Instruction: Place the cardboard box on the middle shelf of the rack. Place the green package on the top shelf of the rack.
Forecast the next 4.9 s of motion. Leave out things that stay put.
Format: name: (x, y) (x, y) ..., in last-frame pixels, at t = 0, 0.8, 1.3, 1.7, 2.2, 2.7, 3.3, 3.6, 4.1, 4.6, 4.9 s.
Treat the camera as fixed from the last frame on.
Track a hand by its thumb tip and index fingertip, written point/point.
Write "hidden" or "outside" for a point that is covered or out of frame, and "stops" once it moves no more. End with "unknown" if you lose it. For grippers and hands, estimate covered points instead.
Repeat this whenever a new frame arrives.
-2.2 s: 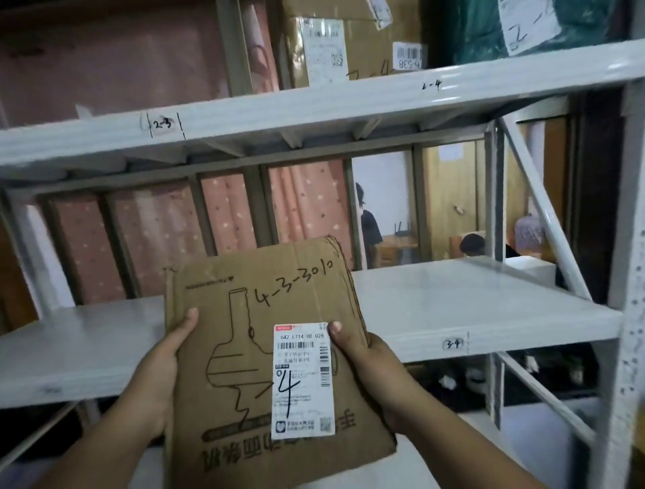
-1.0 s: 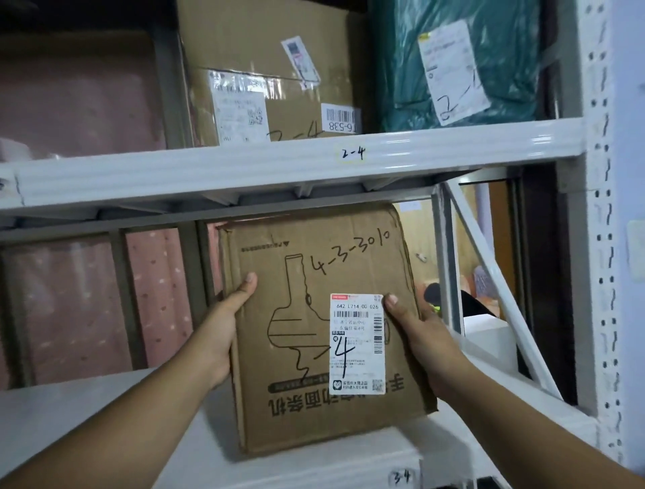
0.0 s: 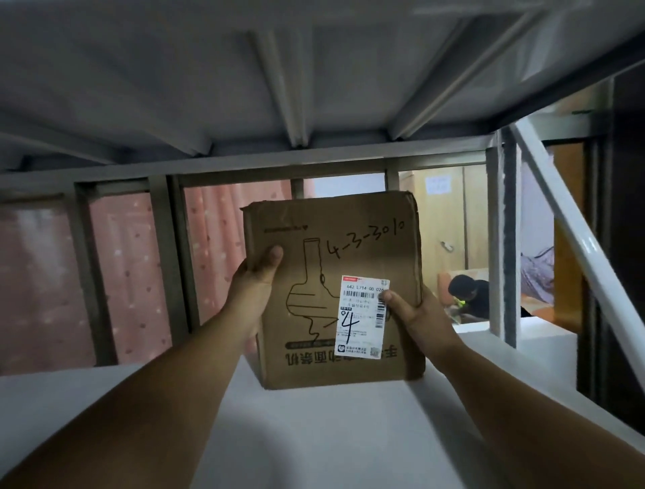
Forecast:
left hand: (287, 244)/(286, 254) (273, 251)/(228, 246) (142, 324)/(125, 259) outside unknown
right hand: (380, 291)/(388, 285) (374, 261)/(420, 257) (328, 283)/(365, 236) (62, 328)/(119, 258) unknown

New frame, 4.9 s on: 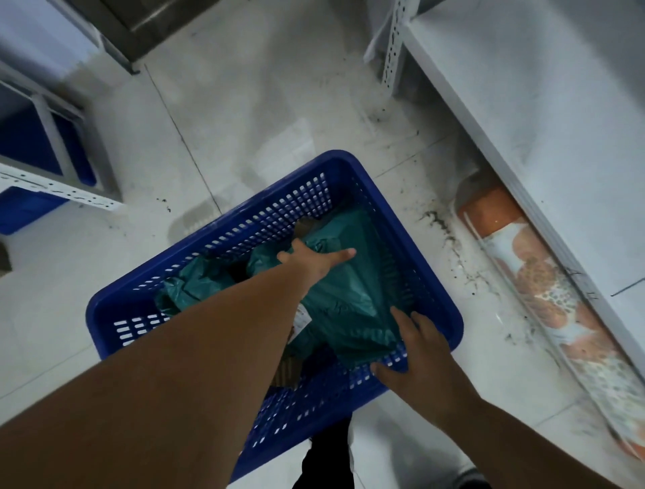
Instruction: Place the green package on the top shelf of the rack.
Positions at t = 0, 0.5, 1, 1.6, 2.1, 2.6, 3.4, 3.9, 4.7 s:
left hand: (357, 249)/(294, 241) (347, 244)/(296, 232) (300, 227)/(258, 226) unknown
right hand: (372, 360)/(394, 303) (370, 353)/(394, 295) (387, 373)/(421, 296) unknown

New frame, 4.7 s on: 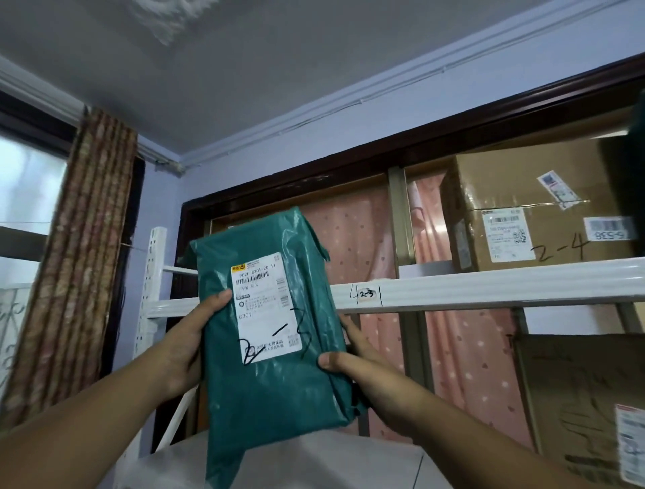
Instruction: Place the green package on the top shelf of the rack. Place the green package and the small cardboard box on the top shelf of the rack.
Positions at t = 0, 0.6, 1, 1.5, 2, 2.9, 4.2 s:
large green package marked 2-3: (272, 333) (354, 198) (367, 226) (370, 236) (371, 235) (367, 229) hidden
left hand: (246, 296)/(258, 306) (331, 212)/(329, 199) (342, 250)/(336, 224) (348, 267)/(347, 236) (346, 251)/(321, 232) (230, 276)/(204, 257) unknown
right hand: (317, 363)/(328, 308) (384, 213)/(388, 203) (390, 246)/(388, 235) (398, 256)/(401, 249) (383, 245)/(409, 219) (286, 262)/(292, 242) outside

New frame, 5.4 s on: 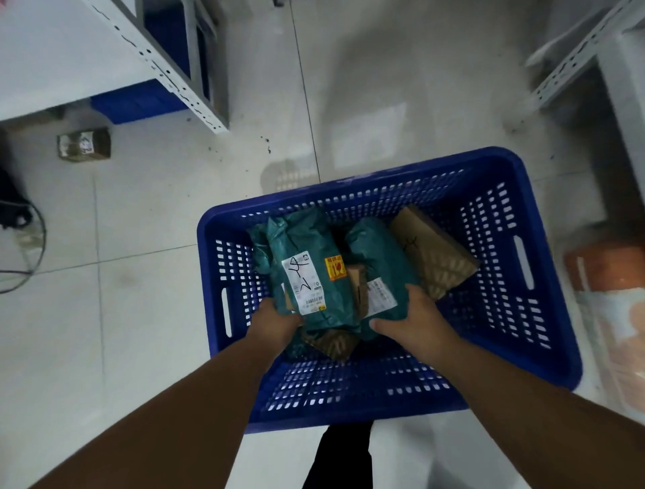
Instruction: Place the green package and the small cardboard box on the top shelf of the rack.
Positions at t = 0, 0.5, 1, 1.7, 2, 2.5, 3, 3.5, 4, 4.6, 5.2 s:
green package marked 2-4: (310, 270) (310, 271) (327, 286) (411, 260) (644, 219) hidden hidden hidden hidden hidden hidden
small cardboard box with yellow sticker: (357, 287) (357, 287) (347, 275) (327, 251) (423, 174) hidden hidden hidden hidden hidden hidden
left hand: (300, 321)/(280, 307) (315, 283)/(295, 286) (329, 295)/(316, 289) (341, 274)/(368, 297) (466, 246)/(429, 240) unknown
right hand: (363, 327)/(391, 294) (327, 292)/(360, 274) (327, 309)/(352, 298) (421, 300)/(423, 279) outside/(603, 262) unknown

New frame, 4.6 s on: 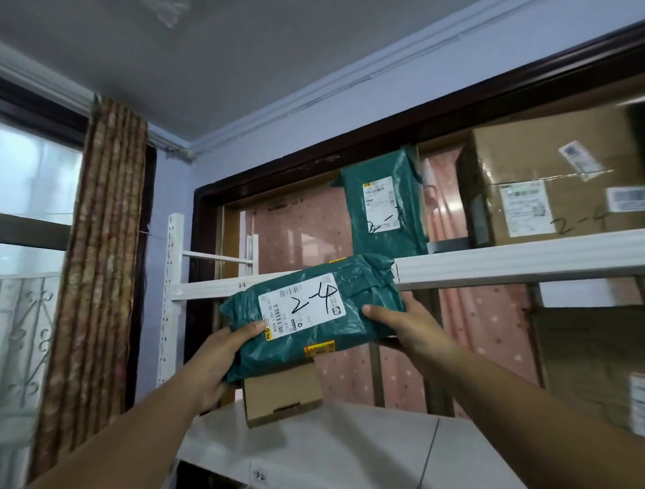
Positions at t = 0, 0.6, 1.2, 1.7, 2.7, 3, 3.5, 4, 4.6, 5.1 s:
green package marked 2-4: (310, 313) (417, 246) (611, 145) (582, 197) (600, 191) stops
small cardboard box with yellow sticker: (281, 388) (375, 318) (461, 256) (459, 262) (418, 226) (395, 187) (386, 246) (377, 232) (397, 277) (411, 341)
left hand: (267, 325)/(269, 321) (376, 255)/(369, 257) (456, 225)/(462, 224) (451, 236)/(462, 230) (393, 204)/(397, 193) (347, 172)/(359, 189) (369, 231)/(366, 247) (352, 226)/(361, 243) (350, 289)/(343, 282) (361, 351)/(354, 342)
right hand: (361, 309)/(370, 295) (487, 250)/(480, 240) outside outside (442, 278)/(426, 205) (420, 202)/(424, 165) (404, 189)/(416, 179) (411, 218)/(422, 214) (461, 258)/(456, 251) (472, 324)/(468, 316)

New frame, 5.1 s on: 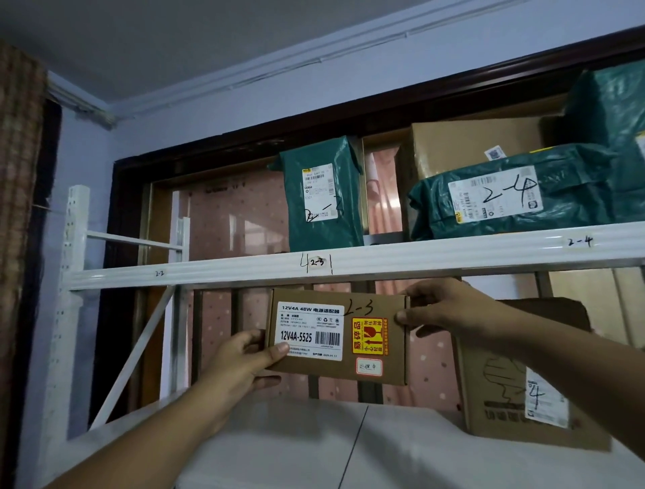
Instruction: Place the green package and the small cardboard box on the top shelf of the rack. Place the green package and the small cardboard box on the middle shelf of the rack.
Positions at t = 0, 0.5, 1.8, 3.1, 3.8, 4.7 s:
small cardboard box with yellow sticker: (338, 336) (314, 218) (321, 224) hidden hidden hidden
left hand: (285, 347)/(279, 337) (270, 230)/(262, 225) (285, 240)/(267, 225) outside unknown
right hand: (397, 317)/(395, 310) (371, 194)/(381, 195) (350, 218)/(375, 199) outside outside unknown

